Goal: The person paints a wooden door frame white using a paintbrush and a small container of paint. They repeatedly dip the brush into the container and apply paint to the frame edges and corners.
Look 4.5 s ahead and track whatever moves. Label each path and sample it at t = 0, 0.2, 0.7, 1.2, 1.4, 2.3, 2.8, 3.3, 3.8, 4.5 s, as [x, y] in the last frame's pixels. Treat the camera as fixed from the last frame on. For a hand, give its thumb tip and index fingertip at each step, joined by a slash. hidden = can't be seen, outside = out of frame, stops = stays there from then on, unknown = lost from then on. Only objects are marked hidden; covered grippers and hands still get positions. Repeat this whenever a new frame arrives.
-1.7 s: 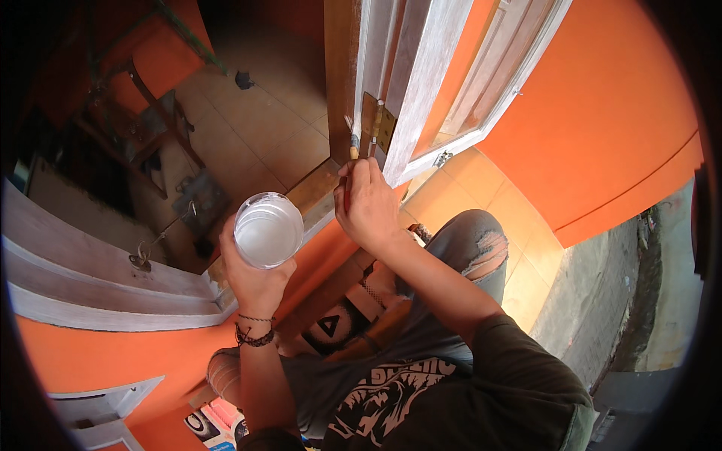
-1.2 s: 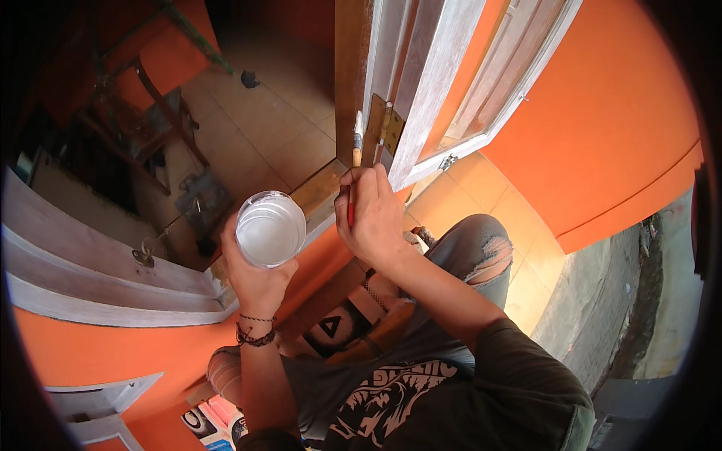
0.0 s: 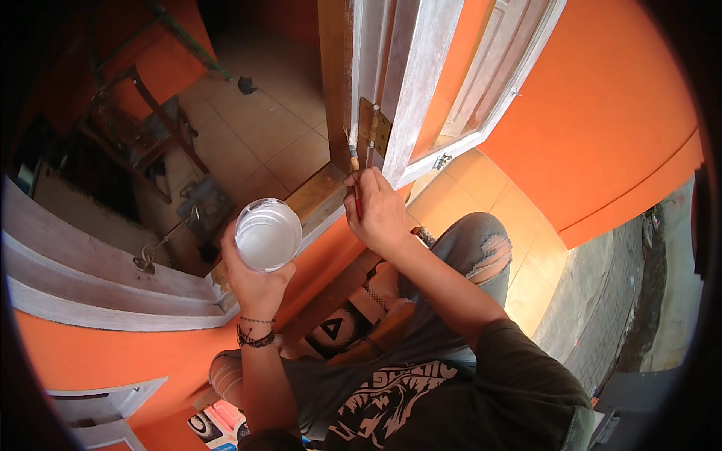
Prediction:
clear plastic paint cup: [269, 236] [267, 237] [270, 235] [293, 238] [297, 239] [301, 243] [297, 241] [302, 241] stops
paintbrush with red-tipped wooden handle: [355, 171] [359, 161] [352, 192] [318, 212] [315, 232] [320, 235] [310, 222] [321, 209] [314, 214] [331, 218]
left hand: [286, 260]/[240, 218] [285, 260]/[238, 220] [287, 258]/[244, 221] [300, 259]/[260, 219] [304, 254]/[264, 215] [308, 256]/[272, 219] [307, 257]/[269, 222] [308, 254]/[271, 220] stops
right hand: [351, 192]/[353, 180] [350, 190]/[353, 179] [350, 209]/[352, 197] [320, 213]/[325, 203] [315, 236]/[316, 225] [321, 242]/[322, 234] [306, 226]/[309, 211] [314, 205]/[324, 192] [317, 216]/[321, 203] [339, 216]/[338, 214]

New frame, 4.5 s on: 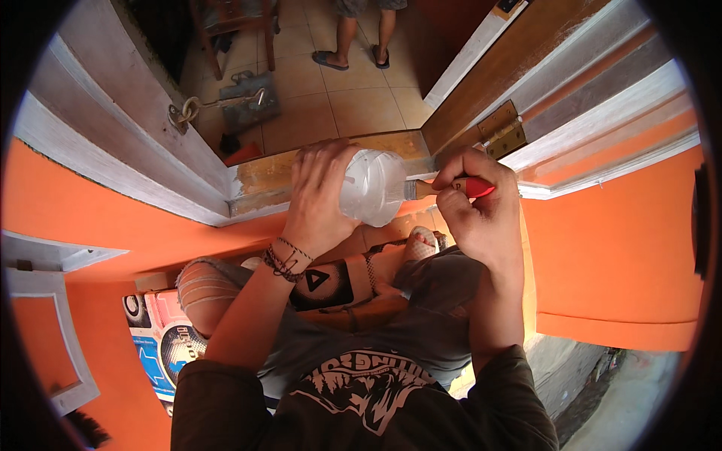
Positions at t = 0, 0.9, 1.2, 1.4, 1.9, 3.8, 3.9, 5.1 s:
clear plastic paint cup: [372, 187] [374, 187] [372, 184] [372, 185] [370, 181] [298, 131] stops
paintbrush with red-tipped wooden handle: [431, 188] [417, 191] [421, 188] [417, 194] [415, 181] [394, 211] [394, 210] [436, 154]
left hand: [361, 205]/[359, 148] [361, 203]/[360, 145] [361, 202]/[357, 144] [360, 198]/[357, 145] [359, 195]/[353, 142] [325, 170]/[281, 108] stops
right hand: [440, 191]/[440, 188] [434, 197]/[430, 191] [429, 193]/[433, 185] [425, 193]/[431, 187] [420, 170]/[429, 172] [383, 228]/[381, 215] [383, 221]/[384, 212] [416, 162]/[424, 159]

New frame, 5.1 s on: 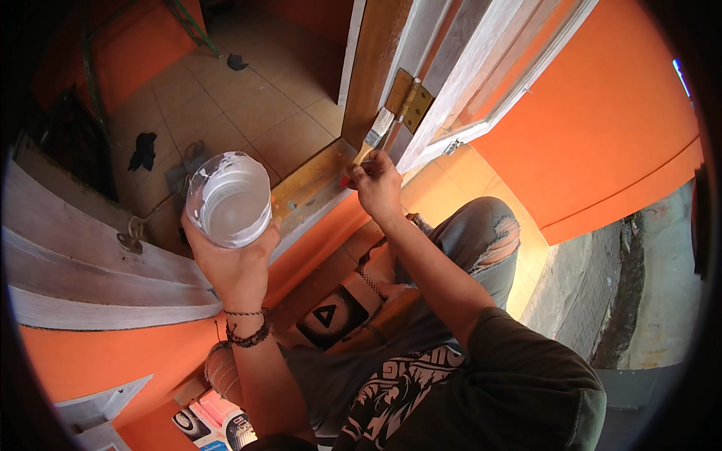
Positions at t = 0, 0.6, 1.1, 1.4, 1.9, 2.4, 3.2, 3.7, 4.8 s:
paintbrush with red-tipped wooden handle: [365, 150] [364, 148] [364, 153] [364, 154] [368, 130] [371, 123] [363, 145] [364, 149] [366, 140]
right hand: [352, 167]/[358, 160] [350, 162]/[356, 160] [353, 168]/[359, 164] [351, 171]/[359, 164] [351, 147]/[367, 143] [353, 139]/[370, 137] [347, 157]/[363, 156] [348, 160]/[363, 163] [350, 156]/[363, 156]

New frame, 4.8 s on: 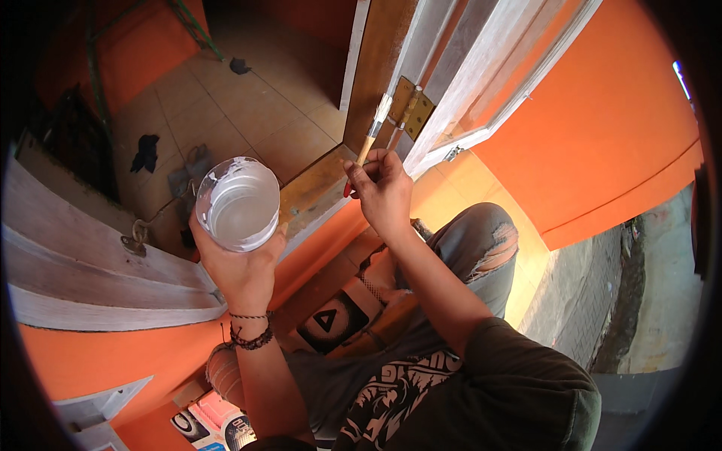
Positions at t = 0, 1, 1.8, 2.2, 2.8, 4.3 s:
paintbrush with red-tipped wooden handle: [367, 147] [373, 164] [361, 162] [361, 160] [360, 153] [367, 161]
right hand: [351, 162]/[364, 163] [365, 181]/[370, 176] [347, 173]/[350, 175] [347, 172]/[351, 174] [346, 165]/[350, 167] [355, 174]/[361, 176]

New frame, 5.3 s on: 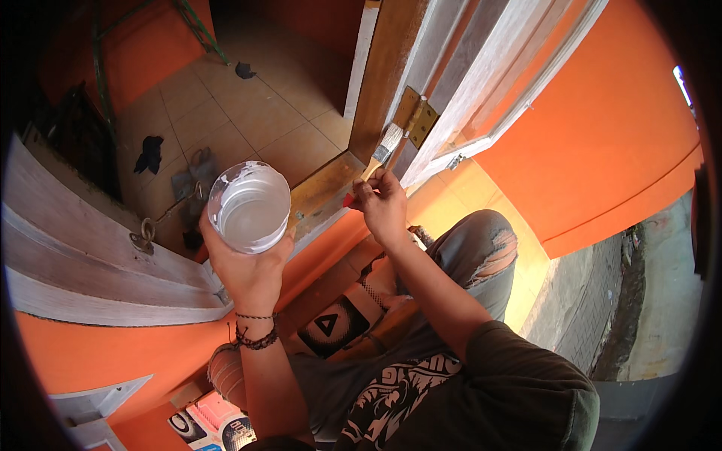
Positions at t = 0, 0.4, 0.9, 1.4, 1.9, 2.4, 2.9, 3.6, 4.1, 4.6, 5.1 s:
paintbrush with red-tipped wooden handle: [371, 167] [372, 167] [369, 168] [373, 178] [378, 172] [380, 175] [379, 189] [380, 178] [378, 198] stops
right hand: [359, 178]/[365, 183] [359, 177]/[363, 181] [356, 180]/[361, 182] [364, 190]/[370, 186] [373, 188]/[378, 181] [378, 189]/[382, 177] [377, 206]/[382, 192] [377, 191]/[383, 178] [375, 212]/[381, 200] [376, 210]/[383, 199] [377, 205]/[381, 197]

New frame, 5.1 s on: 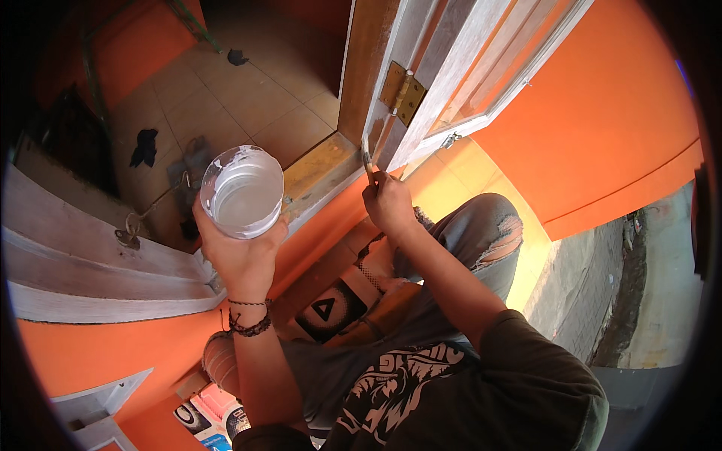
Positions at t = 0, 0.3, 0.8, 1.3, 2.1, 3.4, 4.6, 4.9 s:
clear plastic paint cup: [243, 193] [247, 190] [241, 188] [242, 187] [245, 186] [247, 182] [234, 170] [231, 173]
paintbrush with red-tipped wooden handle: [370, 174] [385, 167] [370, 138] [373, 149] [378, 145] [372, 145] [378, 149] [381, 200]
right hand: [371, 186]/[375, 178] [396, 179]/[396, 176] [383, 142]/[385, 145] [380, 153]/[388, 155] [386, 148]/[393, 158] [385, 157]/[388, 160] [390, 154]/[396, 144] [396, 178]/[394, 179]

